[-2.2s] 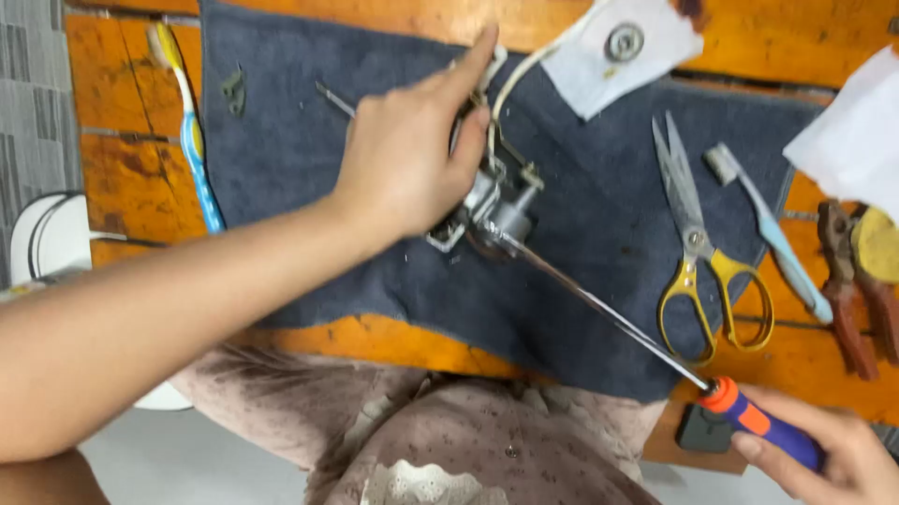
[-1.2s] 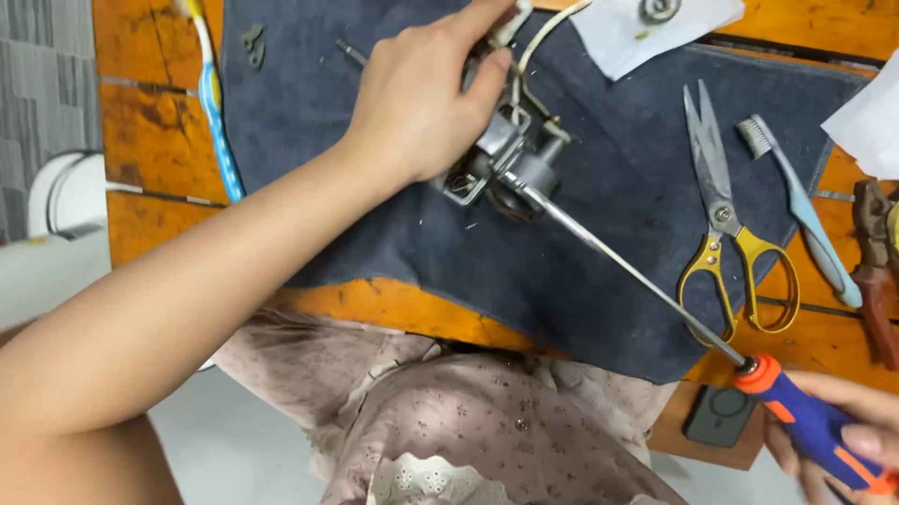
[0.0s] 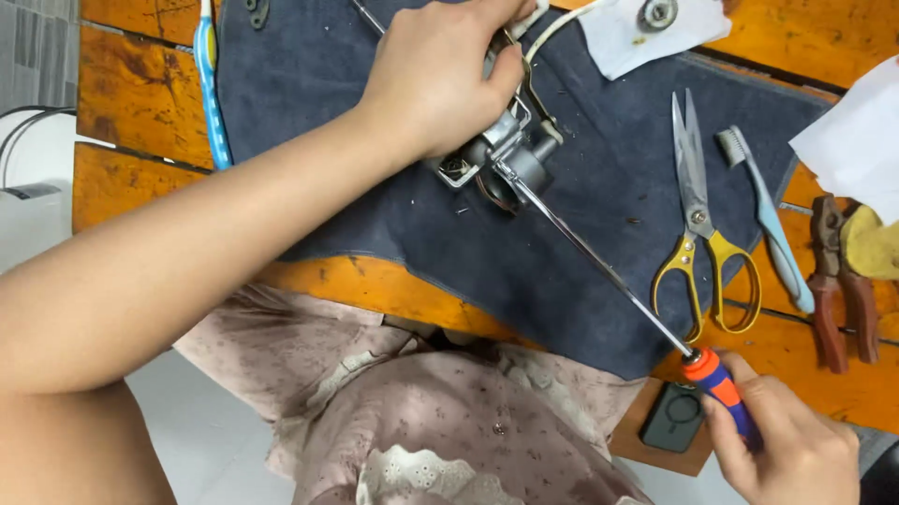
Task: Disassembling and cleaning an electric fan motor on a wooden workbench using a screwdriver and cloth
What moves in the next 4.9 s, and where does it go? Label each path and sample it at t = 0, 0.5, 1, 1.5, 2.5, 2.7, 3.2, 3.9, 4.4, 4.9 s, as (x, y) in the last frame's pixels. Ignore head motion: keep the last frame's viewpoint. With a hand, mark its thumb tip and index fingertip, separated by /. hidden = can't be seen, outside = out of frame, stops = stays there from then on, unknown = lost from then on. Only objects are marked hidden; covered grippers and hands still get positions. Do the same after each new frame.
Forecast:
blue and orange screwdriver: (660, 325) (678, 295) (636, 319) (624, 310) (618, 317) (617, 327) (610, 324) (594, 356) (597, 326) (607, 318)
metal fan motor: (489, 119) (484, 91) (498, 108) (487, 115) (481, 119) (479, 119) (485, 116) (494, 116) (486, 116) (484, 104)
left hand: (507, 52)/(523, 18) (520, 19)/(503, 37) (518, 64)/(500, 45) (514, 61)/(495, 59) (508, 63)/(491, 70) (506, 64)/(486, 73) (514, 59)/(506, 62) (513, 70)/(538, 63) (518, 64)/(536, 60) (506, 41)/(491, 21)
right hand: (723, 402)/(733, 362) (734, 405)/(702, 372) (697, 409)/(673, 343) (679, 401)/(665, 337) (682, 405)/(652, 350) (663, 429)/(669, 358) (682, 401)/(627, 395) (643, 438)/(608, 410) (636, 408)/(637, 365) (682, 397)/(611, 385)

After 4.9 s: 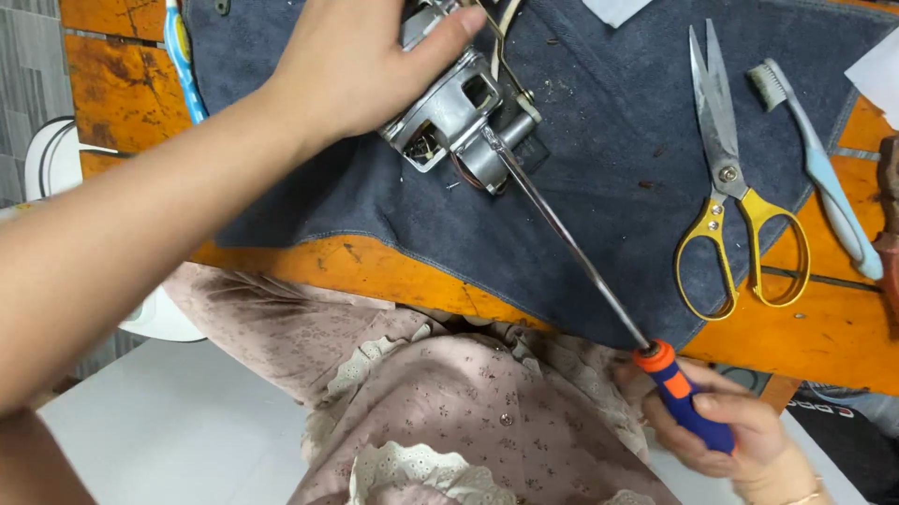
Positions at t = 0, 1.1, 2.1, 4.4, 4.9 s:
blue and orange screwdriver: (618, 309) (757, 271) (653, 167) stops
metal fan motor: (447, 95) (497, 97) stops
left hand: (466, 18)/outside outside (389, 171)/(303, 73) (383, 155)/(307, 60) (94, 229)/(184, 58)
right hand: (704, 393)/(627, 377) (709, 372)/(720, 328) (692, 359)/(819, 326) unknown

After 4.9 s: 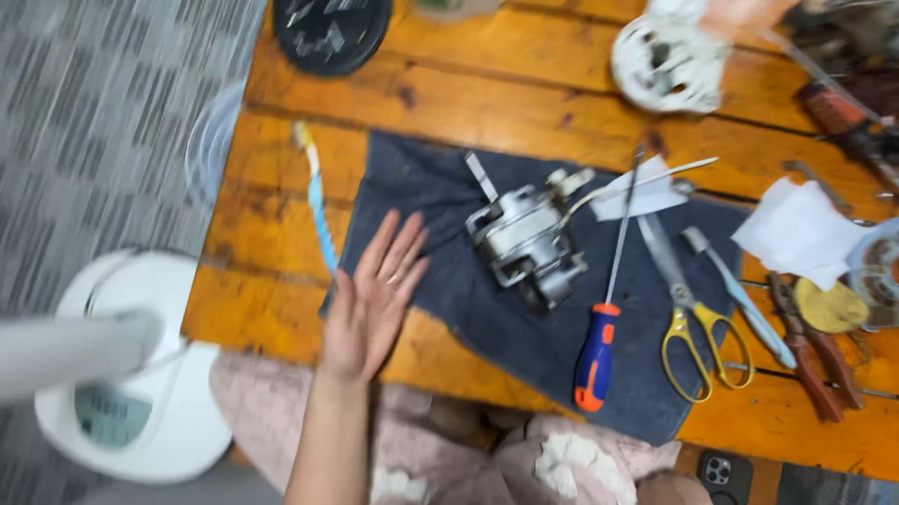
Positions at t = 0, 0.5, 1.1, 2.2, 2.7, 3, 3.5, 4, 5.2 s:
left hand: (347, 272)/(393, 212) (308, 269)/(404, 218) (334, 279)/(423, 229) (397, 289)/(375, 239) (376, 284)/(362, 233) (367, 275)/(348, 227) (472, 340)/(455, 286) (523, 374)/(502, 314) (565, 394)/(570, 337)

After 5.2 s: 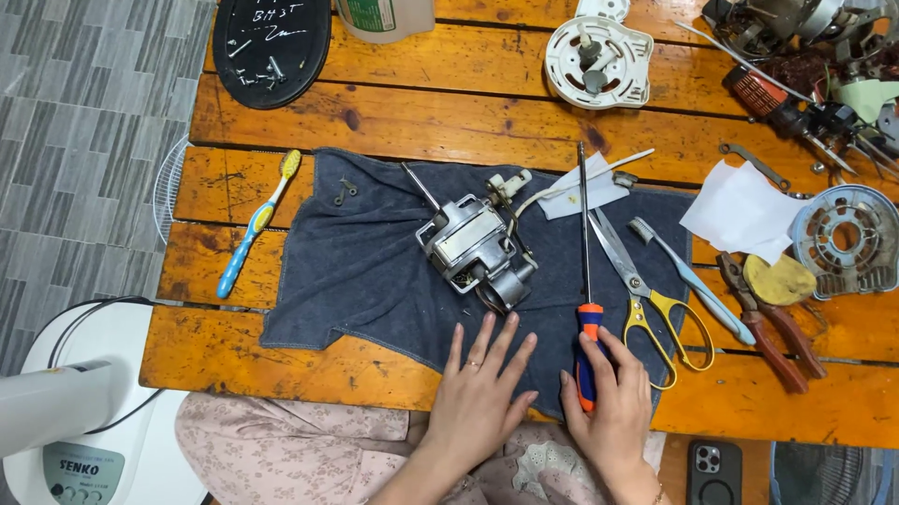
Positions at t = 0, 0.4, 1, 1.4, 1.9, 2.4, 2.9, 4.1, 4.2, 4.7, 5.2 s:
right hand: (567, 379)/(586, 339) (568, 376)/(578, 341) (567, 375)/(574, 342) (566, 375)/(573, 342) (566, 374)/(573, 341) (567, 374)/(573, 342) (567, 373)/(573, 341) (694, 65)/(710, 42) (714, 2)/(706, 27) outside/(687, 2) (593, 306)/(568, 246)

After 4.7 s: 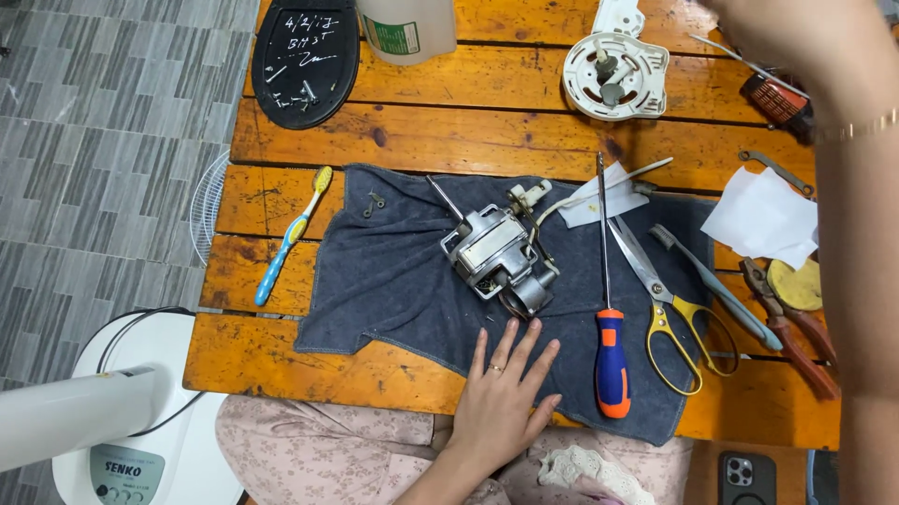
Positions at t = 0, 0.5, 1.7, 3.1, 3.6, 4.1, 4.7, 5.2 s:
blue and orange screwdriver: (607, 290) (607, 290) (607, 290) hidden hidden (761, 391) (757, 401) (758, 386)
left hand: (557, 398)/(555, 344) (556, 402)/(554, 348) (557, 403)/(554, 348) (510, 313)/(452, 227) (514, 315)/(457, 230) (505, 310)/(443, 230) stops
right hand: (695, 2)/(712, 22) (617, 317)/(593, 258) (617, 394)/(629, 340) unknown

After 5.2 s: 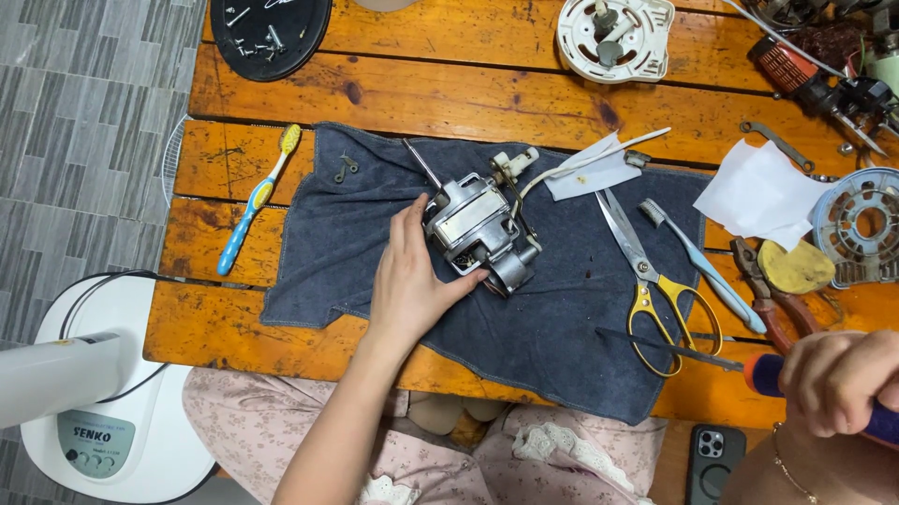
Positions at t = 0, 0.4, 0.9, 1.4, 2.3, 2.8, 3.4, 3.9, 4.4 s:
blue and orange screwdriver: (744, 368) (746, 365) (757, 361) (756, 352) (741, 354) (625, 285) (663, 362) (652, 385) (647, 377)
metal fan motor: (475, 226) (472, 213) (453, 195) (414, 240) (404, 229) (424, 240) (442, 258) (504, 299) (511, 309)
left hand: (482, 276)/(418, 197) (480, 250)/(418, 190) (436, 224)/(412, 187) (364, 286)/(415, 240) (354, 266)/(401, 233) (374, 289)/(416, 242) (405, 294)/(421, 244) (486, 338)/(449, 265) (499, 353)/(457, 274)
right hand: outside/(883, 429) (893, 416)/(889, 391) outside outside/(873, 377) (830, 229)/(773, 146) (625, 207)/(586, 132) (700, 327)/(657, 210) (708, 324)/(675, 244) (693, 316)/(661, 246)

